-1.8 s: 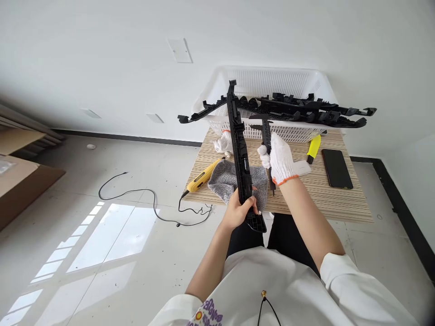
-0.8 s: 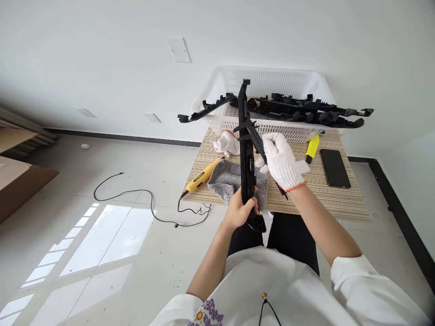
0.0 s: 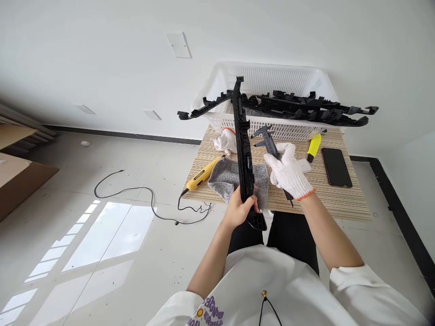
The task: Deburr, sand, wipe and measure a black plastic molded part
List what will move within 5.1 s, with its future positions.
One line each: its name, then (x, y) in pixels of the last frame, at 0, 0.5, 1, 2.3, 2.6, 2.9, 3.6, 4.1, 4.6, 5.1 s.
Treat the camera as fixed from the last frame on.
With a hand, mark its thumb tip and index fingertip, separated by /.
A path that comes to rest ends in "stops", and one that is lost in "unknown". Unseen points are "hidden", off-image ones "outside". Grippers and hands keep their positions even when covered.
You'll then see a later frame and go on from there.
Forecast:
black caliper: (273, 153) (271, 156) (273, 145) (264, 144) (264, 144) (264, 144) (264, 143) (288, 164) (271, 193) (271, 194)
right hand: (264, 156)/(276, 151) (264, 153)/(277, 160) (268, 147)/(276, 145) (262, 146)/(267, 152) (263, 147)/(267, 149) (265, 148)/(267, 147) (264, 148)/(268, 141) (285, 174)/(290, 172) (274, 199)/(276, 202) (274, 201)/(273, 196)

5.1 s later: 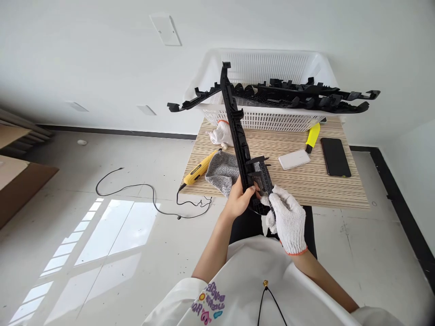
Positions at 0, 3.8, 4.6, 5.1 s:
long black plastic molded part: (238, 139) (180, 56) (185, 73) (184, 77)
black caliper: (268, 186) (275, 156) stops
left hand: (253, 187)/(253, 183) (133, 123)/(112, 151) (186, 93)/(175, 106) (183, 90)/(168, 92)
right hand: (271, 193)/(271, 188) (352, 50)/(363, 46) (300, 72)/(304, 78) (268, 97)/(270, 90)

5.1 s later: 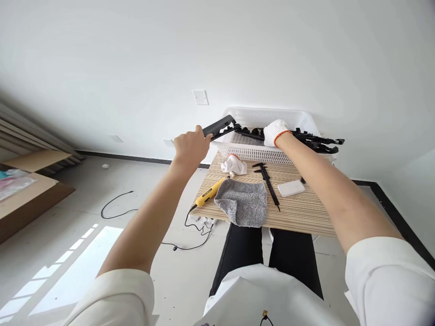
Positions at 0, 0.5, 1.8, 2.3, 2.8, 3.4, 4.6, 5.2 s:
long black plastic molded part: (212, 129) (215, 131) (223, 134) stops
black caliper: (268, 183) (268, 183) (268, 183) (268, 183) (268, 183) (268, 179) (265, 194) (270, 195)
long black plastic molded part: (289, 137) (284, 129) (271, 176) (280, 210) (271, 196) (253, 188) stops
left hand: (210, 136)/(199, 137) (215, 135)/(204, 134) (241, 153)/(258, 172) (282, 222)/(287, 226) (274, 206)/(279, 211) (252, 187)/(261, 193) (251, 194)/(256, 194) (251, 194)/(256, 194)
right hand: (267, 140)/(269, 135) (305, 119)/(321, 126) (324, 190)/(329, 190) (314, 160)/(315, 152) unknown

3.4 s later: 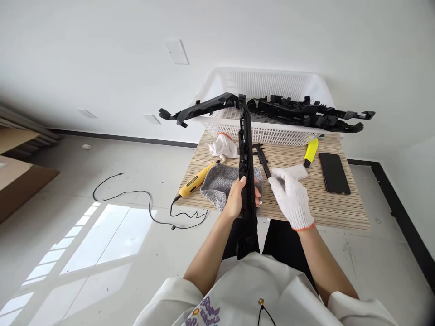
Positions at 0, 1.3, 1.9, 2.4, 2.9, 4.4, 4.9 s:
black caliper: (266, 168) (262, 184) (268, 183) (280, 159) (269, 99) (275, 94) (276, 96)
left hand: (246, 176)/(257, 183) (244, 184)/(251, 184) (244, 184)/(251, 184) (245, 184)/(252, 185) (246, 187)/(253, 188) (248, 190)/(254, 192) (247, 190)/(254, 192)
right hand: (271, 178)/(270, 170) (270, 161)/(279, 169) (267, 184)/(271, 178) (280, 167)/(286, 157) (284, 99)/(280, 91) (294, 99)/(302, 92) (295, 99)/(306, 96)

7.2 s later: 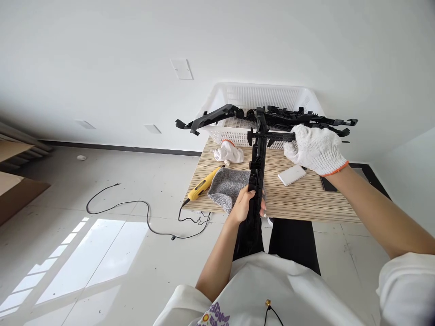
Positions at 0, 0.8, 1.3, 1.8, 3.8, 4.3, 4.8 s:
black caliper: (283, 137) (283, 136) (282, 141) (280, 150) hidden hidden (226, 180)
long black plastic molded part: (256, 180) (256, 181) (256, 180) (256, 180) hidden hidden (239, 187)
right hand: (289, 143)/(296, 135) (290, 142)/(298, 139) (284, 147)/(302, 146) (289, 152)/(296, 151) unknown

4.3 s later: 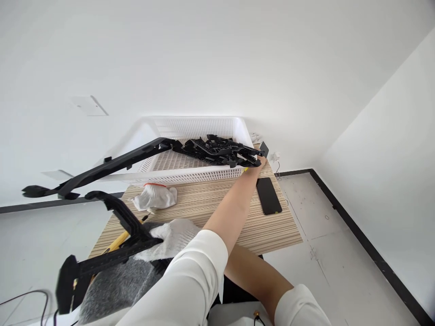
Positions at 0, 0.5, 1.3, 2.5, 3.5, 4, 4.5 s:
black caliper: hidden (131, 247) (135, 245) (136, 244) (135, 244) (135, 244) (139, 236)
long black plastic molded part: hidden (156, 248) (158, 245) (162, 243) (159, 245) (158, 246) (160, 239)
smartphone in a pale case: hidden (312, 177) (310, 182) (294, 181) (293, 193) (294, 195) (295, 242)

